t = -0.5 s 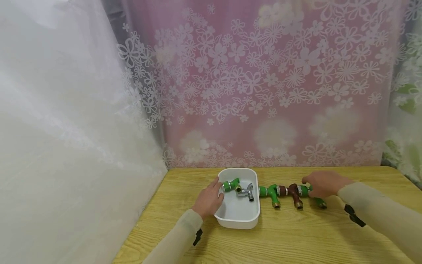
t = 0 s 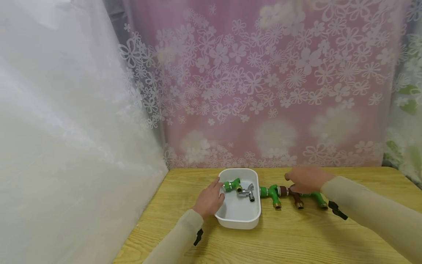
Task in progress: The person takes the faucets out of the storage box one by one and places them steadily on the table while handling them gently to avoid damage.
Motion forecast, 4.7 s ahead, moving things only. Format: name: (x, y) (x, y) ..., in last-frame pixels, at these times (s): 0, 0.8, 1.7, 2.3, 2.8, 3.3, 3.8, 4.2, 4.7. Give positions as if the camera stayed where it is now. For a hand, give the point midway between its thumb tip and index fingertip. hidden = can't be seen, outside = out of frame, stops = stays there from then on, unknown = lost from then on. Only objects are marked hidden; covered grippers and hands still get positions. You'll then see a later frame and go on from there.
green faucet: (233, 186) (233, 186) (233, 186) (230, 186) (231, 187) (233, 183) (240, 179) (255, 182) (270, 184)
right hand: (292, 187) (253, 180) (236, 180) (233, 184) (235, 186) (238, 184) (245, 181) (259, 185) (272, 185)

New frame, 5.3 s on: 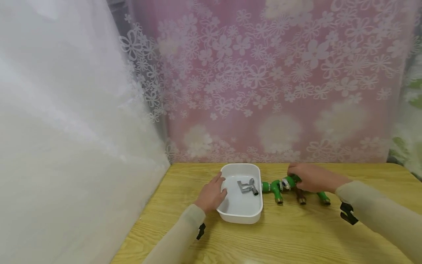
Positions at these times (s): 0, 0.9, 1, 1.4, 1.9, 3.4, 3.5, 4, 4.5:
green faucet: (293, 181) (319, 180) (321, 180) (330, 183) (336, 185) (336, 187) stops
right hand: (294, 182) (318, 181) (321, 181) (329, 184) (336, 187) (336, 187) (336, 187) (327, 182) (296, 180)

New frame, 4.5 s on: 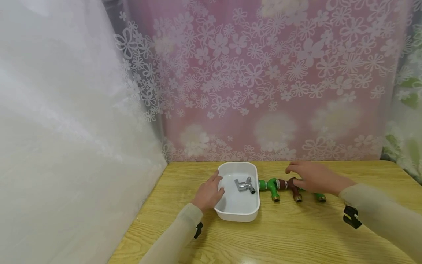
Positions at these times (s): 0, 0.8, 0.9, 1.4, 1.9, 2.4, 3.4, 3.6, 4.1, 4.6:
small silver faucet: (245, 186) (245, 186) (245, 186) (245, 186) (245, 186) (245, 187) (245, 187) (245, 187) (243, 182) (249, 176)
right hand: (292, 178) (261, 177) (258, 177) (249, 179) (241, 181) (242, 184) (245, 188) (245, 188) (242, 184) (247, 179)

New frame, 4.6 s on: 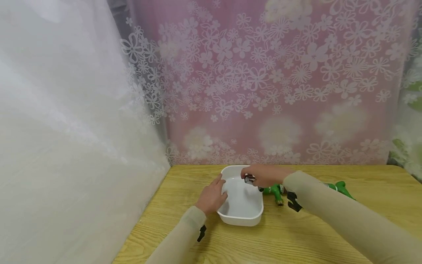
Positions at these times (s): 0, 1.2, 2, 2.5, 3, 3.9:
small silver faucet: (252, 180) (311, 183) (346, 184) (361, 187) (361, 192) (360, 193)
right hand: (250, 183) (307, 185) (340, 184) (355, 187) (359, 192) (358, 191)

